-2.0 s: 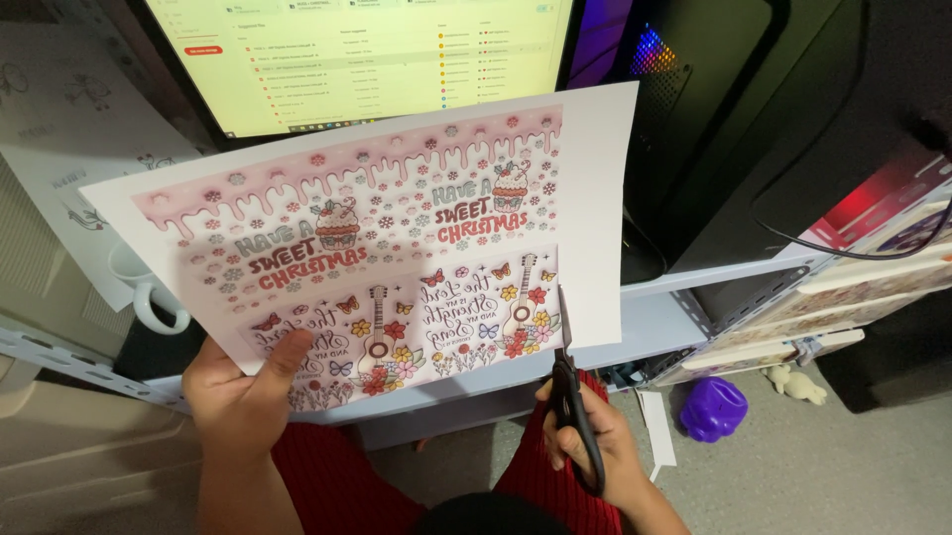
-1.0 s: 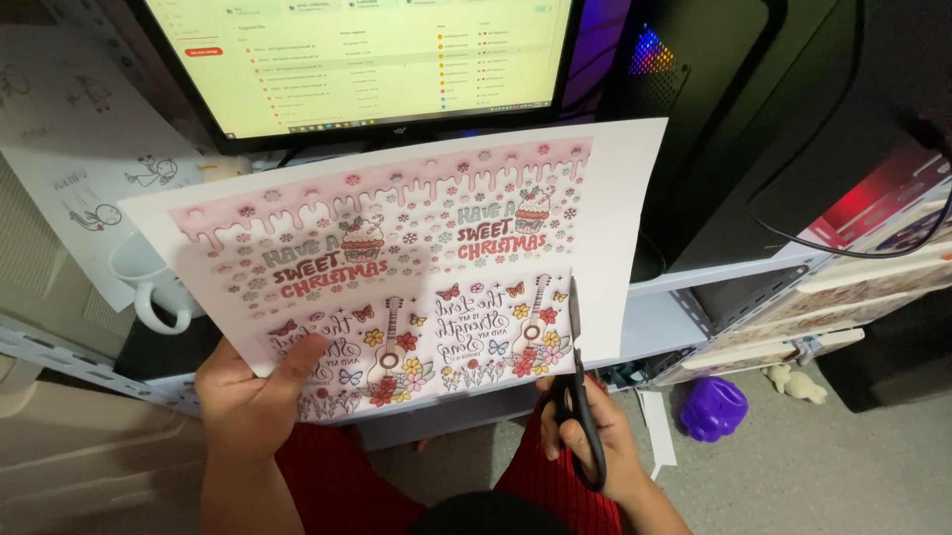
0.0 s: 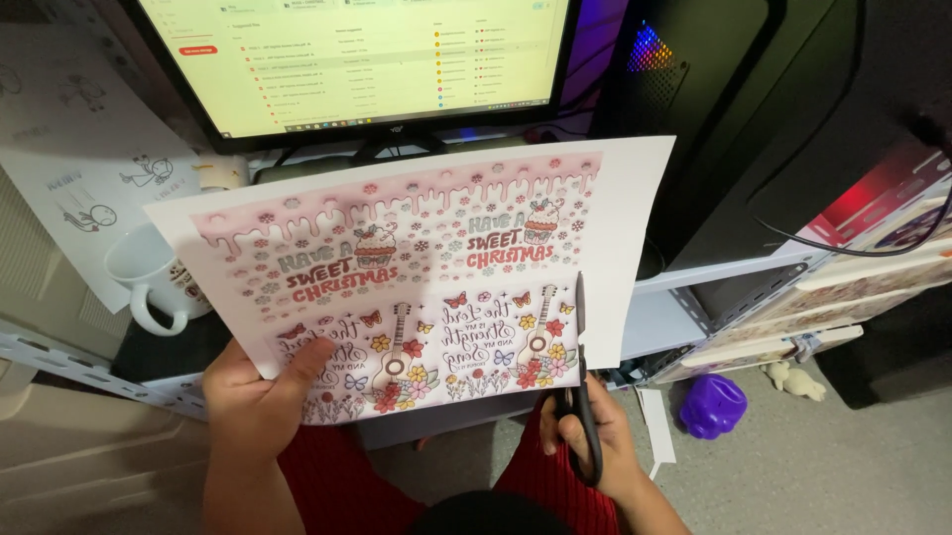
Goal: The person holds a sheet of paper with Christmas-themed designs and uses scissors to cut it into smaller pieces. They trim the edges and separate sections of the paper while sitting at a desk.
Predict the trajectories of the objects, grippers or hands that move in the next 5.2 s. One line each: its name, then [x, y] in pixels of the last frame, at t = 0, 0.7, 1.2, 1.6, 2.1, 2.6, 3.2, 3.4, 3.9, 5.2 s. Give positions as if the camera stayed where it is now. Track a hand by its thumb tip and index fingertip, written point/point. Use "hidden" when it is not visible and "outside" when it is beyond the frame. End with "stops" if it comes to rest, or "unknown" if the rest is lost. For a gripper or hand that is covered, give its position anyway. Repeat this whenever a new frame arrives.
printed paper sheet with Christmas and floral designs: [427, 282] [429, 282] [437, 263] [386, 284] [387, 262] [400, 275] [422, 281] [420, 280] [427, 276] [405, 307]
black-handled scissors: [582, 380] [578, 384] [550, 365] [479, 382] [454, 422] [461, 420] [462, 394] [460, 395] [469, 408] [459, 417]
left hand: [324, 345]/[300, 313] [324, 343]/[303, 306] [344, 343]/[321, 286] [375, 358]/[311, 325] [375, 335]/[317, 271] [379, 327]/[367, 281] [385, 326]/[377, 283] [385, 325]/[378, 283] [381, 328]/[363, 271] [385, 366]/[361, 318]
right hand: [564, 423]/[546, 374] [558, 422]/[538, 380] [536, 385]/[519, 371] [476, 394]/[454, 399] [458, 460]/[433, 436] [461, 472]/[435, 419] [464, 424]/[436, 405] [460, 427]/[438, 409] [479, 464]/[442, 417] [464, 452]/[441, 433]

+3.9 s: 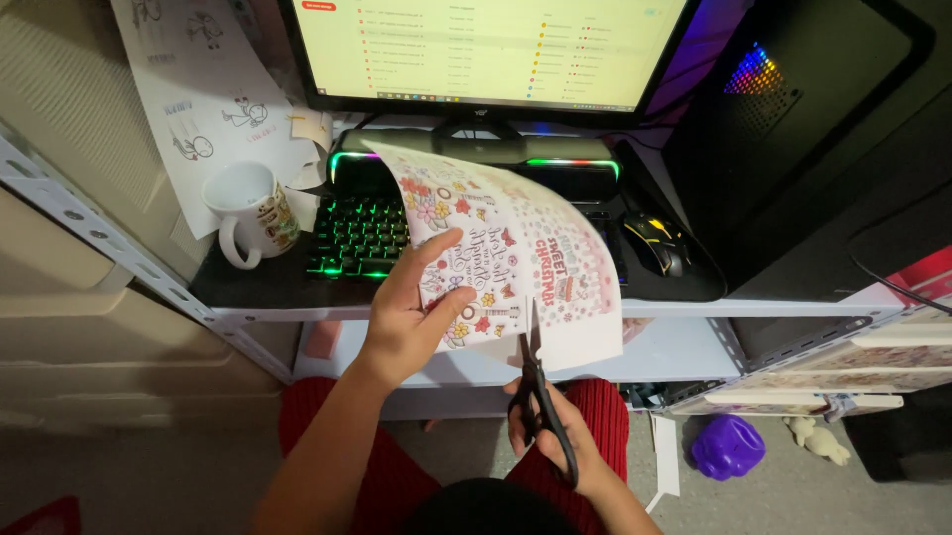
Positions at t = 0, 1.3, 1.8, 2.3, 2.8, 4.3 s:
printed paper sheet with Christmas and floral designs: [516, 250] [477, 280] [475, 276] [545, 211] [554, 196] [560, 197]
black-handled scissors: [535, 383] [514, 393] [507, 402] [553, 397] [559, 391] [565, 386]
left hand: [465, 292]/[457, 235] [451, 333]/[434, 284] [445, 332]/[432, 284] [486, 316]/[467, 249] [490, 304]/[469, 231] [496, 306]/[477, 233]
right hand: [542, 435]/[504, 388] [518, 426]/[493, 406] [511, 438]/[489, 413] [561, 461]/[518, 404] [568, 451]/[522, 396] [573, 447]/[528, 394]

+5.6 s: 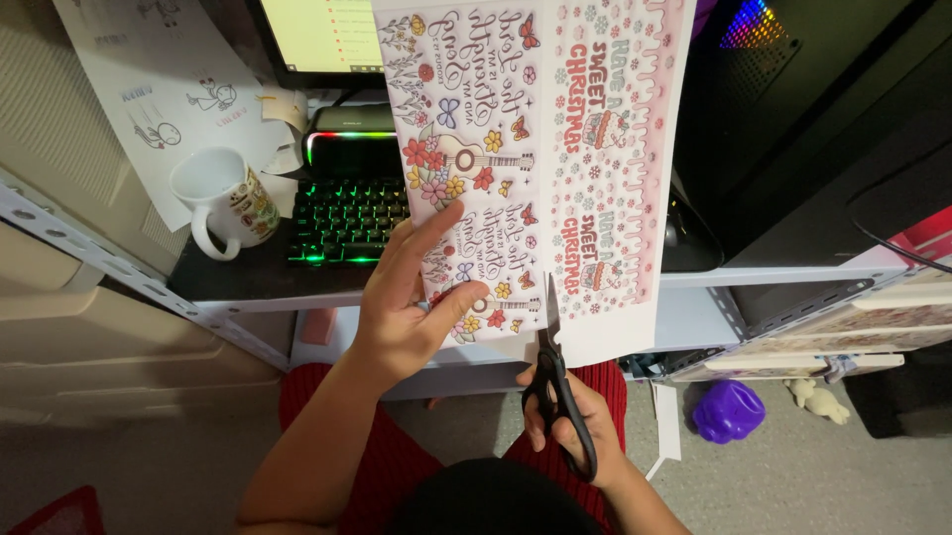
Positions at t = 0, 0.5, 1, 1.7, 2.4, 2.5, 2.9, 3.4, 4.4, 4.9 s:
printed paper sheet with Christmas and floral designs: [541, 171] [541, 173] [541, 173] [542, 177] [546, 175] [548, 174] [550, 177] [553, 182] [559, 181] [566, 188]
left hand: [478, 289]/[453, 215] [478, 293]/[452, 218] [478, 292]/[451, 218] [479, 293]/[451, 219] [485, 291]/[461, 217] [485, 292]/[462, 216] [486, 291]/[463, 218] [486, 299]/[464, 226] [488, 305]/[464, 230] [493, 311]/[470, 234]

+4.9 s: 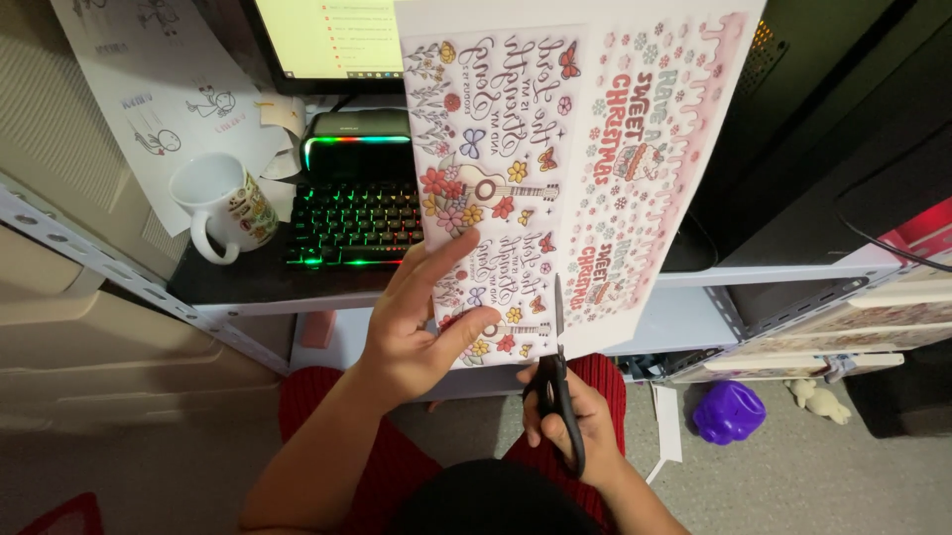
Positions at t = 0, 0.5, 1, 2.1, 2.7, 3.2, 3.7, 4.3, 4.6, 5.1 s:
printed paper sheet with Christmas and floral designs: [562, 193] [564, 197] [575, 209] [578, 216] [589, 234] [574, 254] [575, 232] [578, 235] [575, 237] [594, 279]
black-handled scissors: [556, 372] [558, 367] [566, 370] [574, 369] [571, 383] [574, 365] [576, 361] [577, 361] [571, 362] [578, 372]
left hand: [491, 317]/[466, 240] [489, 320]/[465, 246] [499, 330]/[478, 254] [505, 340]/[485, 265] [502, 333]/[478, 258] [491, 301]/[493, 252] [492, 308]/[498, 259] [497, 314]/[500, 265] [501, 298]/[495, 233] [507, 323]/[507, 268]
right hand: [546, 421]/[520, 379] [542, 417]/[522, 379] [549, 415]/[522, 366] [533, 401]/[527, 364] [529, 394]/[546, 361] [530, 393]/[538, 340] [536, 392]/[541, 333] [539, 392]/[539, 347] [529, 391]/[538, 343] [541, 416]/[552, 341]

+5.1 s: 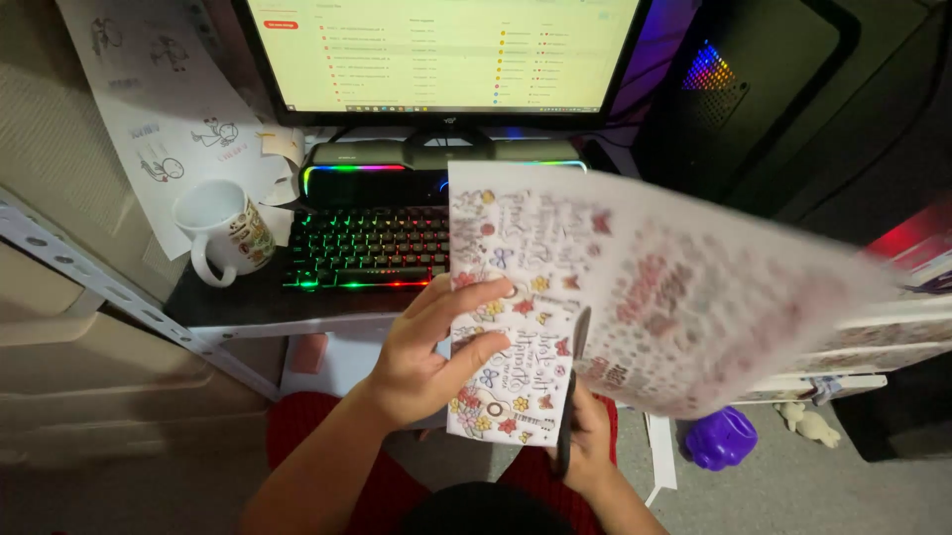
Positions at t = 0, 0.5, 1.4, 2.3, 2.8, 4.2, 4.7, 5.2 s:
printed paper sheet with Christmas and floral designs: [583, 297] [572, 281] [569, 283] [571, 297] [576, 306] [566, 334] stops
black-handled scissors: [571, 389] [570, 379] [570, 381] [577, 375] [584, 367] [577, 382] stops
left hand: [502, 339]/[502, 288] [499, 333]/[498, 277] [500, 337]/[500, 281] [509, 353]/[505, 292] [514, 360]/[511, 299] [523, 357]/[517, 297] stops
right hand: [536, 432]/[546, 360] [539, 425]/[542, 352] [536, 423]/[541, 352] [536, 411]/[547, 352] [544, 405]/[548, 350] [539, 421]/[548, 360] [540, 418]/[550, 359] [539, 412]/[547, 355]

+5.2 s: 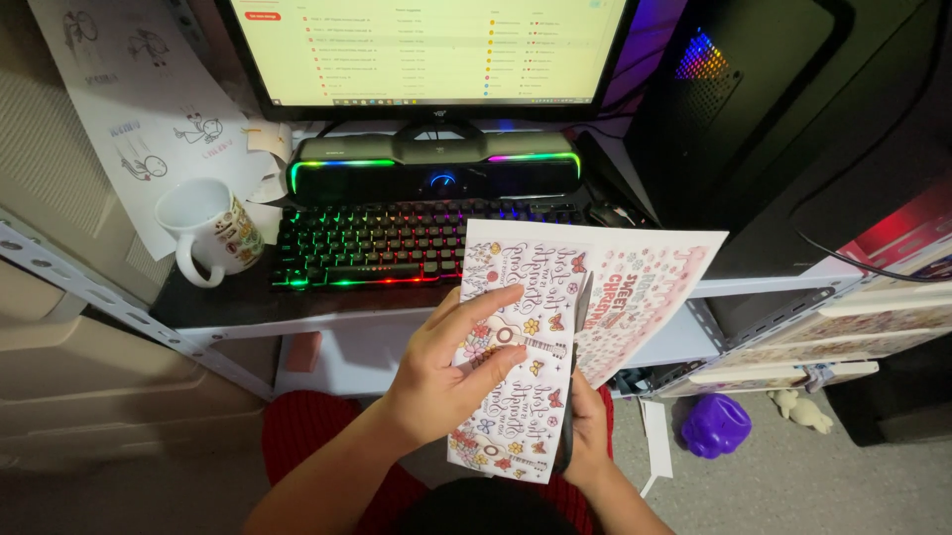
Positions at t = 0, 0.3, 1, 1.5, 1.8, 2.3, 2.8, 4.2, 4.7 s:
printed paper sheet with Christmas and floral designs: [558, 330] [559, 331] [553, 336] [556, 338] [556, 342] [548, 331] [478, 220] [368, 216] [379, 256]
black-handled scissors: [573, 369] [573, 367] [573, 359] [575, 365] [576, 364] [571, 355] [497, 222] [509, 329] [495, 377]
left hand: [520, 349]/[512, 290] [521, 350]/[513, 291] [521, 353]/[514, 293] [521, 355]/[517, 298] [525, 360]/[519, 301] [518, 357]/[513, 300] [435, 310]/[388, 229] [290, 247]/[241, 220] [423, 279]/[383, 232]
right hand: [535, 405]/[541, 348] [535, 411]/[542, 353] [530, 408]/[538, 353] [533, 407]/[539, 354] [536, 401]/[541, 348] [532, 383]/[537, 336] [463, 233]/[469, 230] [495, 365]/[489, 355] [486, 429]/[476, 394]

